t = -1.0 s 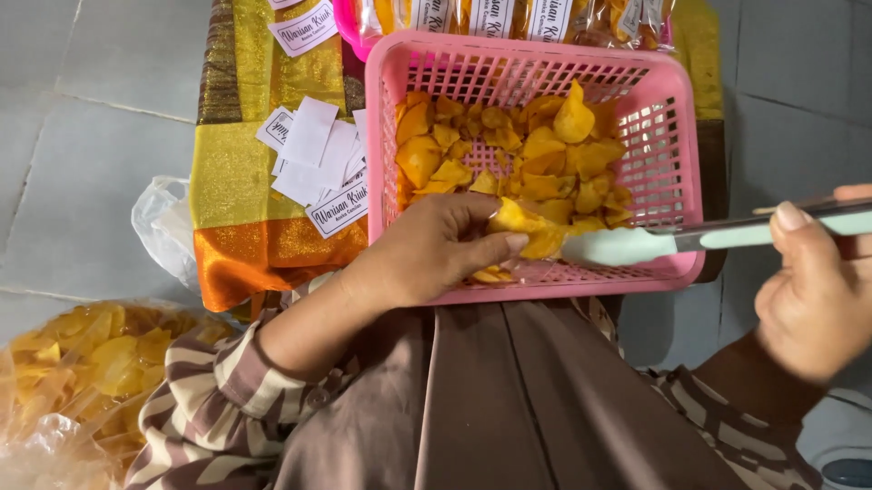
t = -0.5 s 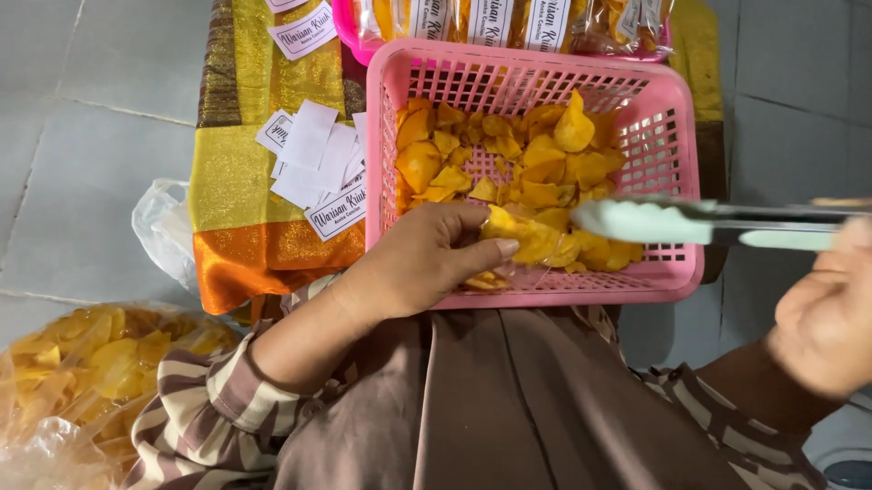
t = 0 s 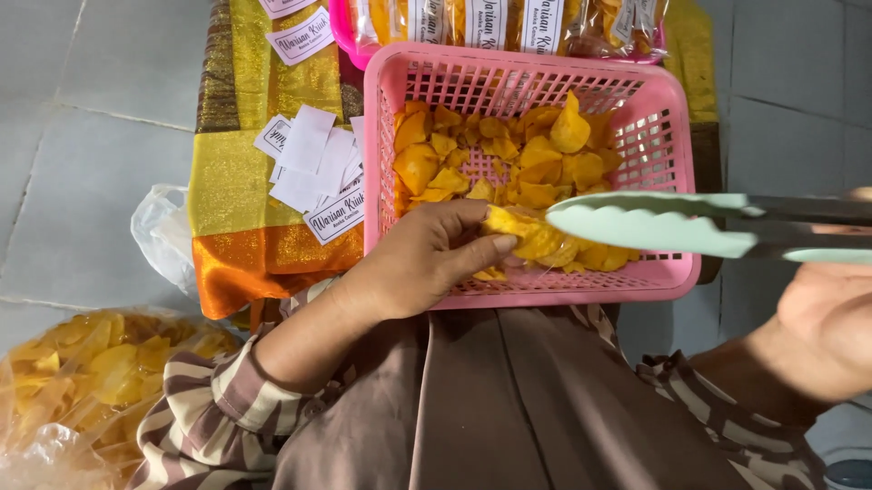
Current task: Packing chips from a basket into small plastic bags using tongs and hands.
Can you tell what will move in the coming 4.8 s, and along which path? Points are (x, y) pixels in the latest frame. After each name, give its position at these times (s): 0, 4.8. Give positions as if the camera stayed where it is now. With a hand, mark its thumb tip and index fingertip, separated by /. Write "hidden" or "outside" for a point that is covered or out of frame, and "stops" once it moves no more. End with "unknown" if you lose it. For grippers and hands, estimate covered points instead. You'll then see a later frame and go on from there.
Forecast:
left hand: (510, 246)/(526, 248) (520, 260)/(543, 208)

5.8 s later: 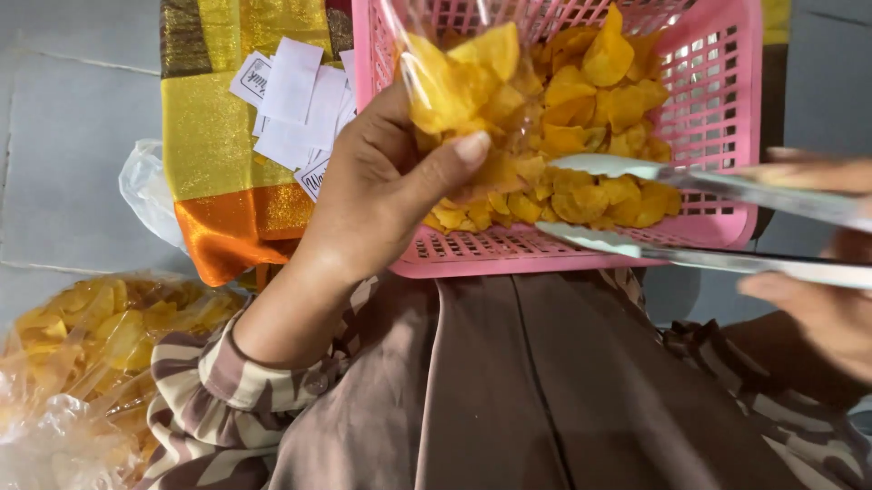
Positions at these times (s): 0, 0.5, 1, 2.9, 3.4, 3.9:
mint-tipped metal tongs: (743, 229) (661, 227) (575, 227) hidden hidden hidden
small clear plastic bag of chips: (466, 88) (430, 84) (405, 76) (567, 170) (587, 124) (571, 135)
left hand: (480, 147)/(477, 108) (445, 129)/(439, 104) (427, 124)/(418, 80) (520, 249)/(550, 208) (528, 209)/(538, 134) (520, 196)/(528, 117)
right hand: (740, 275)/(782, 173) (608, 277)/(702, 212) (503, 244)/(572, 216) unknown

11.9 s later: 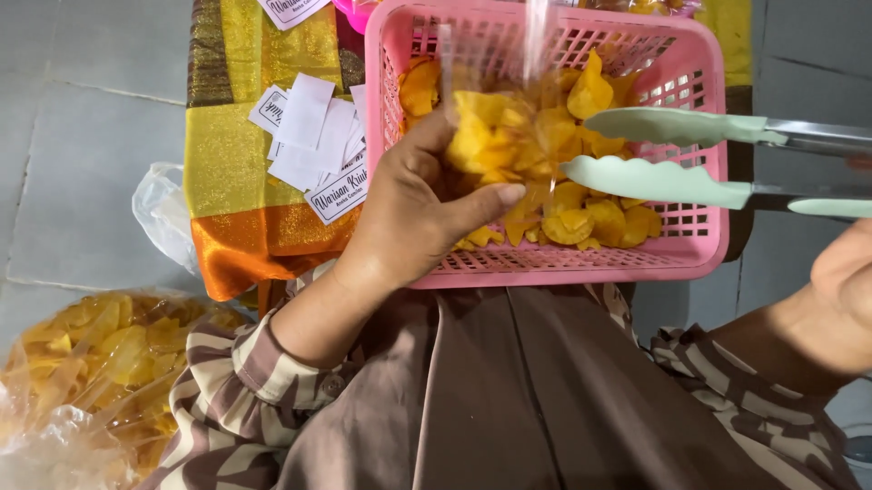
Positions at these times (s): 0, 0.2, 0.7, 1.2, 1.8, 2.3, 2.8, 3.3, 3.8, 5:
mint-tipped metal tongs: hidden hidden hidden (745, 154) (654, 179) (605, 133) stops
small clear plastic bag of chips: (500, 122) (514, 107) (531, 139) (504, 126) (496, 117) (577, 172) (559, 183) (579, 172) (559, 151) (570, 198)
left hand: (517, 194)/(509, 118) (509, 179)/(517, 129) (518, 187)/(522, 174) (507, 159)/(519, 128) (500, 160)/(510, 107) (546, 226)/(565, 171) (530, 188)/(547, 177) (531, 186)/(519, 173) (537, 205)/(542, 132) (546, 206)/(554, 193)

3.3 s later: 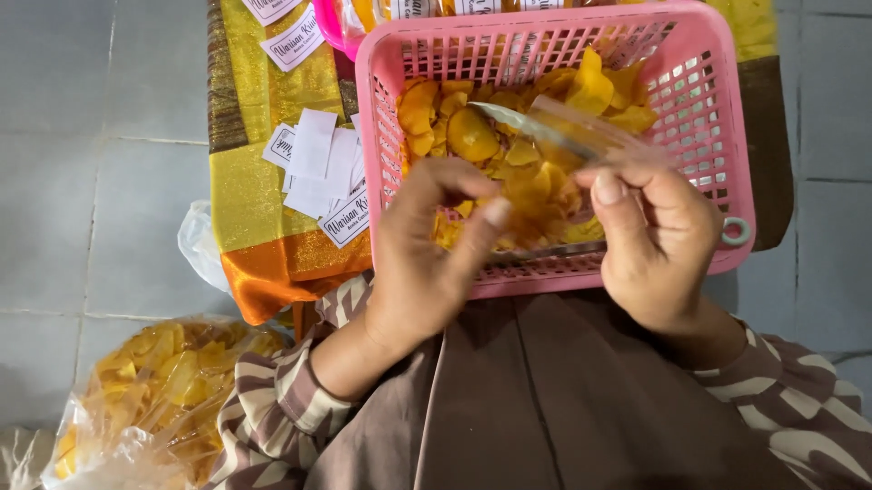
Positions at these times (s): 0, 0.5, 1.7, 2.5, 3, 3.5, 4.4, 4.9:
small clear plastic bag of chips: (552, 184) (527, 165) (548, 209) (561, 189) (533, 169) (560, 167) (574, 185) (570, 198)
left hand: (498, 204)/(487, 193) (511, 221)/(511, 148) (522, 221)/(531, 206) (518, 218)/(530, 192) (513, 219)/(510, 171) (536, 246)/(534, 199) (529, 237)/(534, 226) (525, 224)/(541, 188)
right hand: (604, 178)/(585, 178) (583, 219)/(600, 140) (541, 205)/(552, 198) (580, 192)/(578, 182) (539, 220)/(551, 183) (580, 204)/(576, 196) (606, 173)/(600, 160) (596, 196)/(597, 179)

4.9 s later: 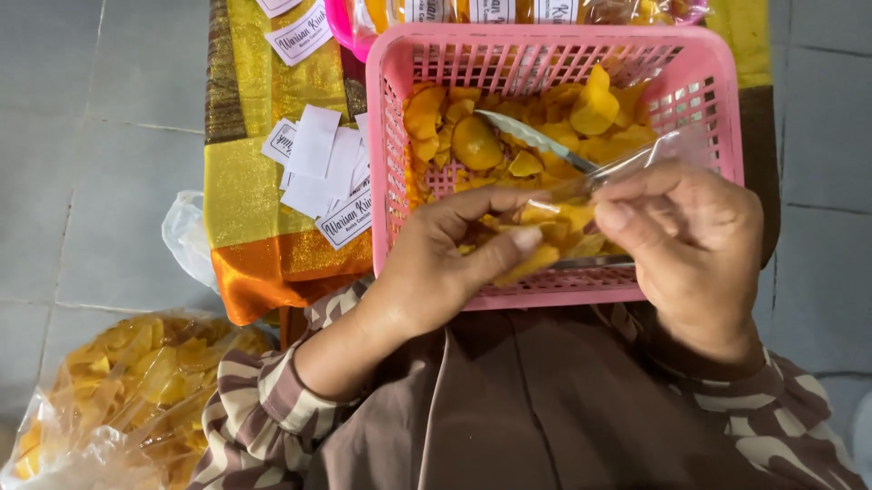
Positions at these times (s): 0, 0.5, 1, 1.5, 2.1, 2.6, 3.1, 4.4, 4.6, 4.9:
mint-tipped metal tongs: (593, 177) (593, 177) (593, 177) (593, 177) (593, 177) (573, 206) (578, 200) (637, 157) (670, 143) (675, 193)
small clear plastic bag of chips: (579, 215) (572, 217) (583, 201) (568, 202) (559, 205) (385, 129) (290, 132) (206, 143) (228, 141) (424, 158)
left hand: (535, 239)/(551, 203) (526, 225)/(546, 192) (513, 217)/(525, 175) (502, 209)/(520, 159) (500, 222)/(497, 181) (312, 184)/(340, 124) (267, 179)/(291, 130) (191, 186)/(218, 148) (212, 188)/(247, 147) (353, 208)/(379, 158)
right hand: (604, 214)/(606, 198) (596, 205)/(596, 202) (647, 197)/(657, 177) (701, 156)/(711, 148) (727, 163)/(718, 167) (632, 272)/(644, 182) (688, 278)/(696, 178) (760, 221)/(783, 202) (774, 190)/(761, 151) (635, 254)/(716, 168)

